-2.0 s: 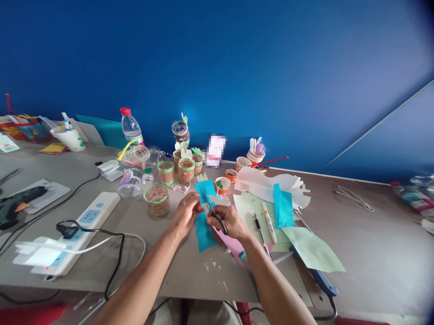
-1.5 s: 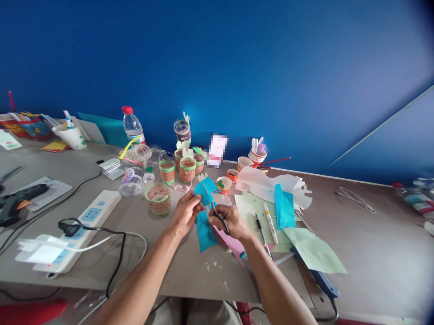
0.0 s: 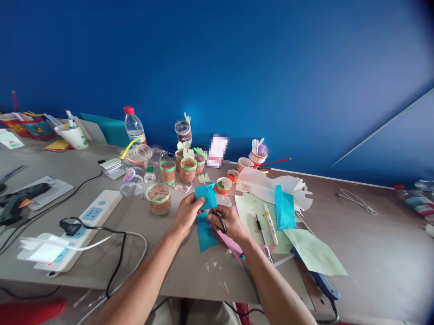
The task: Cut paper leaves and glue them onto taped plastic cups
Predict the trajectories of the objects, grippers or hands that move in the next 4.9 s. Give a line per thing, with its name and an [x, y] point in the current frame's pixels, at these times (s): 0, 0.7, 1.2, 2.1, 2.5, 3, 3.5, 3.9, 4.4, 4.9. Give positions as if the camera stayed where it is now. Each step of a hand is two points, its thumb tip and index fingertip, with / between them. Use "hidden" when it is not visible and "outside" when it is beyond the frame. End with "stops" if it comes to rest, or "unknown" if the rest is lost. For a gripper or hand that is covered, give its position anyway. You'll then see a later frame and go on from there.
small teal paper cutout: [205, 196] [206, 197] [196, 195] [194, 189] [193, 190] [192, 191] [196, 193] [197, 194] [199, 193] [205, 195]
left hand: [206, 197]/[206, 197] [206, 198]/[203, 201] [192, 187]/[190, 189] [190, 188]/[187, 193] [188, 188]/[186, 193] [189, 188]/[186, 190] [194, 189]/[192, 194] [195, 190]/[193, 192] [195, 190]/[192, 192] [200, 193]/[198, 196]
right hand: [205, 217]/[211, 220] [207, 214]/[218, 220] [205, 220]/[210, 220] [204, 224]/[210, 224] [204, 226]/[210, 227] [204, 227]/[210, 227] [204, 225]/[210, 227] [204, 225]/[211, 227] [204, 225]/[210, 226] [205, 220]/[210, 221]

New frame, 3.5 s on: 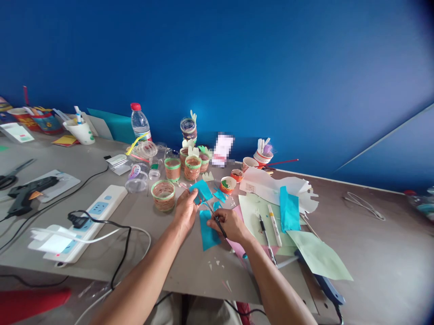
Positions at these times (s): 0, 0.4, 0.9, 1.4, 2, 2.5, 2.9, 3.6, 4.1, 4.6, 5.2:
black-handled scissors: [214, 217] [214, 216] [214, 215] [218, 215] [218, 211] [221, 211] [221, 210] [221, 210] [219, 212] stops
small teal paper cutout: [201, 191] [201, 192] [203, 191] [209, 193] [213, 195] [216, 193] [215, 194] [213, 194] [208, 193] [208, 193] [197, 193]
left hand: [199, 187]/[196, 192] [200, 188]/[197, 190] [200, 188]/[196, 190] [204, 191]/[202, 194] [205, 190]/[202, 196] [213, 197]/[210, 202] [214, 199]/[212, 202] [208, 192]/[204, 198] [195, 185]/[200, 189] [203, 190]/[202, 193] [197, 188]/[195, 190]
right hand: [208, 223]/[214, 225] [208, 224]/[214, 225] [208, 223]/[214, 224] [209, 218]/[214, 219] [210, 218]/[215, 222] [213, 215]/[218, 220] [212, 215]/[217, 220] [211, 215]/[218, 218] [211, 217]/[215, 219] [211, 214]/[218, 218] [210, 220]/[218, 224]

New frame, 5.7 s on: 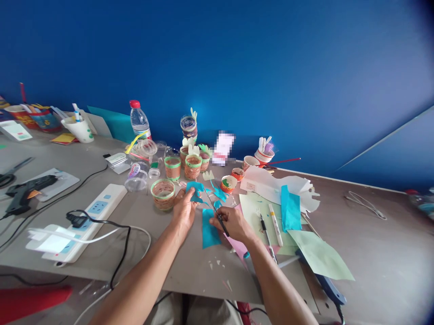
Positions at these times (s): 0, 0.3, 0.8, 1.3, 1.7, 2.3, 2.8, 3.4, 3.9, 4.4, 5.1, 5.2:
black-handled scissors: [216, 213] [217, 214] [224, 212] [227, 217] [227, 214] [227, 213] [226, 214] stops
small teal paper cutout: [195, 191] [195, 190] [196, 191] [198, 192] [199, 191] [204, 195] [204, 196] [205, 195] [207, 195] [206, 195] [208, 196] [210, 197]
left hand: [197, 187]/[191, 189] [197, 187]/[192, 189] [197, 187]/[195, 190] [197, 188]/[195, 192] [199, 189]/[196, 192] [207, 193]/[204, 195] [209, 195]/[207, 196] [207, 192]/[205, 193] [207, 190]/[205, 191] [206, 190]/[205, 190] [209, 192]/[208, 191] [210, 193]/[207, 191]
right hand: [212, 221]/[217, 223] [210, 221]/[216, 223] [217, 216]/[222, 221] [224, 229]/[227, 230] [222, 222]/[225, 225] [222, 221]/[225, 224] [220, 222]/[225, 225] [220, 225]/[225, 226] [220, 224]/[225, 226] [220, 223]/[226, 226] [218, 222]/[223, 224] [218, 221]/[222, 224]

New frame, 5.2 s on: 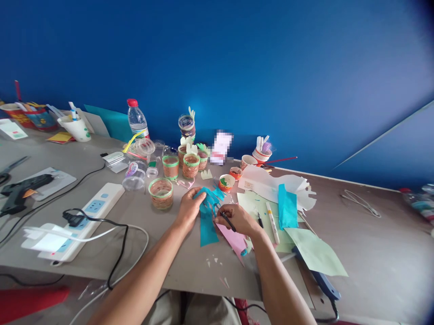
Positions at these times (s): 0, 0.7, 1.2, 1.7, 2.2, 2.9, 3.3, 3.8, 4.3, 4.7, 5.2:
black-handled scissors: [222, 214] [219, 212] [219, 212] [221, 212] [221, 209] [220, 212] [219, 212] [219, 211] [219, 212] [221, 210] [225, 199]
right hand: [215, 219]/[220, 222] [208, 217]/[219, 220] [209, 218]/[219, 220] [214, 216]/[220, 220] [212, 213]/[220, 216] [212, 219]/[215, 220] [212, 218]/[217, 220] [211, 217]/[219, 220] [210, 217]/[219, 219] [213, 214]/[221, 219] [221, 207]/[227, 195]

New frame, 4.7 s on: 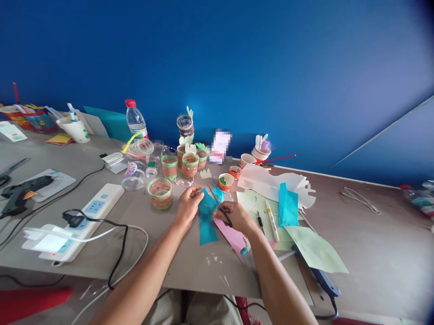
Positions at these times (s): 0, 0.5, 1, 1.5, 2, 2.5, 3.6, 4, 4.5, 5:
black-handled scissors: [220, 209] [225, 198] [226, 205] [227, 197] [225, 191] [226, 195] [208, 208] stops
small teal paper cutout: [205, 196] [205, 197] [207, 194] [203, 191] [209, 188] [210, 192] [198, 183] stops
left hand: [204, 193]/[202, 190] [203, 194]/[201, 185] [201, 191]/[196, 191] [199, 190]/[193, 192] [206, 193]/[200, 194] [214, 198]/[210, 201] [205, 189]/[201, 194] stops
right hand: [212, 213]/[221, 218] [220, 206]/[226, 194] [219, 210]/[228, 199] [217, 196]/[223, 203] [216, 193]/[219, 186] [218, 198]/[220, 189] [200, 210]/[204, 210] stops

